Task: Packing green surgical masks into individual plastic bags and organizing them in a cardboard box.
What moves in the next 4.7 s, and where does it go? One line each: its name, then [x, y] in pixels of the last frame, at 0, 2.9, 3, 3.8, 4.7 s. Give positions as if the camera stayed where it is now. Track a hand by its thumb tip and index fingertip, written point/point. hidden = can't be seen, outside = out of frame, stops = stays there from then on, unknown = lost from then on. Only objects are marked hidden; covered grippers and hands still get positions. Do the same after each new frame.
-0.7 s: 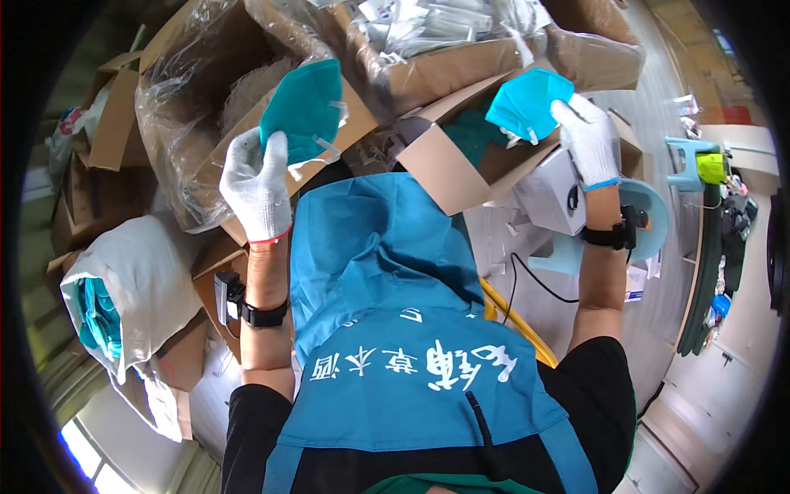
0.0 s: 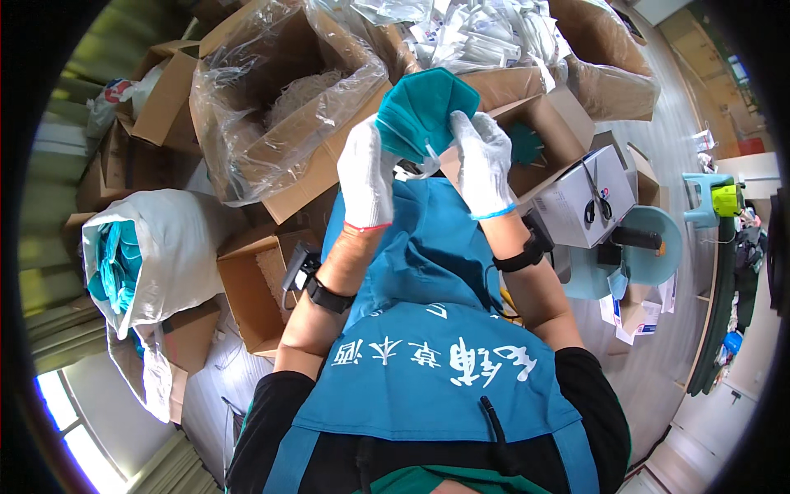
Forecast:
green folded face mask: [420, 117] [368, 178] [365, 188] [376, 215] [534, 160]
green folded face mask: [432, 109] [371, 177] [369, 187] [378, 216] [537, 161]
bunch of white elastic mask straps: hidden hidden hidden [393, 255] [602, 227]
left hand: [374, 125]/[389, 114] [342, 147]/[357, 154] [338, 152]/[349, 165] [358, 182]/[359, 198] [515, 173]/[527, 147]
right hand: [454, 118]/[453, 119] [361, 212]/[366, 219] [351, 216]/[357, 237] [394, 258]/[398, 270] [646, 195]/[646, 223]

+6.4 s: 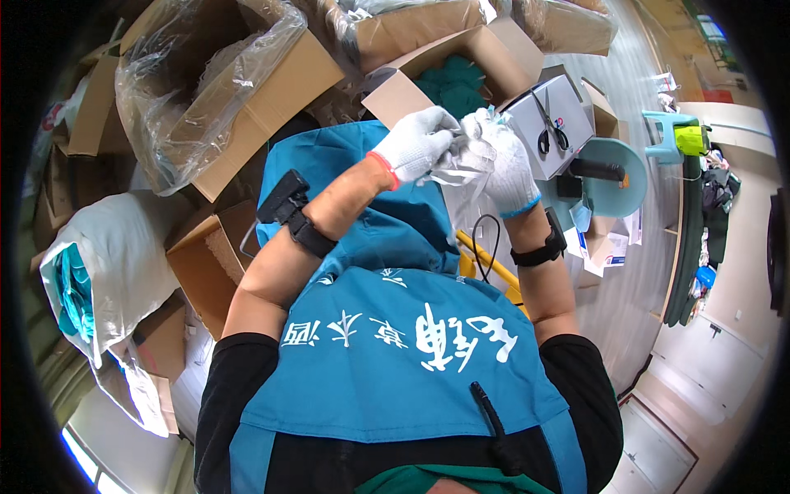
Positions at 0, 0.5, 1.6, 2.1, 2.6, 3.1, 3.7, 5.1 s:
bunch of white elastic mask straps: [470, 153] [469, 166] [487, 134] [488, 147] [489, 142] [448, 220] [467, 246] [357, 130]
left hand: [456, 133]/[457, 133] [447, 186]/[453, 188] [434, 121]/[460, 136] [462, 162]/[471, 186] [452, 155]/[451, 183] [416, 225]/[401, 235] [305, 211]/[281, 231] [364, 158]/[357, 128]
right hand: [480, 127]/[480, 130] [470, 161]/[462, 177] [514, 76]/[533, 107] [519, 83]/[530, 109] [494, 122]/[487, 123] [423, 250]/[434, 263] [460, 249]/[467, 275] [356, 151]/[350, 138]

